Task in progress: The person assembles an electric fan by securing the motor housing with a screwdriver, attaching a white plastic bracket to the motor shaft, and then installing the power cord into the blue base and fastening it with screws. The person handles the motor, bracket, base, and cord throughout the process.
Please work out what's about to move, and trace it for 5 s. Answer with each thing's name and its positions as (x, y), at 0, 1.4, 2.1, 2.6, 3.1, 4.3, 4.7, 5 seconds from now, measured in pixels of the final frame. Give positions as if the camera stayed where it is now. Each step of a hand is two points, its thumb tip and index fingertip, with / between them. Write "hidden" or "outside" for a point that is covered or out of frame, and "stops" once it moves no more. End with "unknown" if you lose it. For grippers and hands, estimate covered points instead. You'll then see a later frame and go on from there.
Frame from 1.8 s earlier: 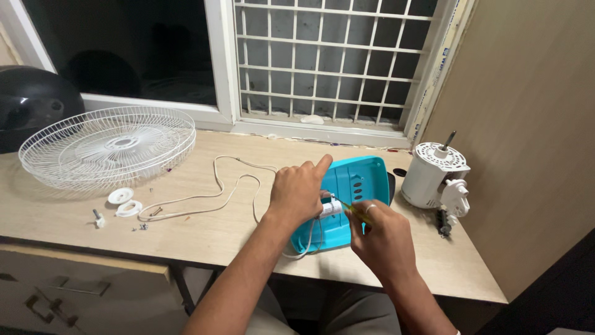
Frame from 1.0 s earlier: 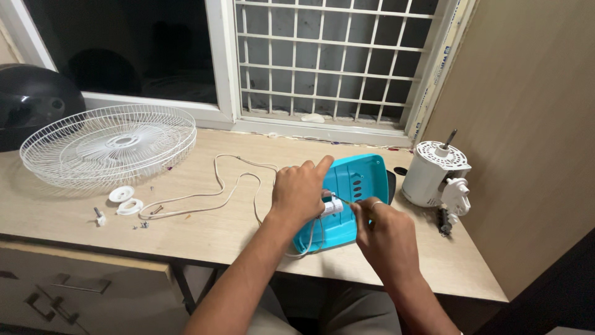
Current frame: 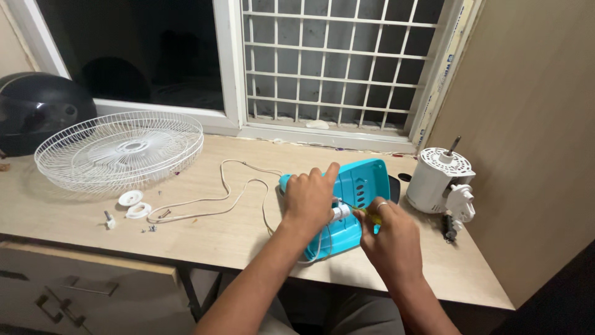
left hand: (333, 203)/(331, 173) (337, 206)/(330, 175) (339, 207)/(331, 175) (324, 195)/(332, 173) (325, 188)/(330, 173) (323, 191)/(329, 173) (324, 191)/(329, 173) (318, 199)/(328, 172)

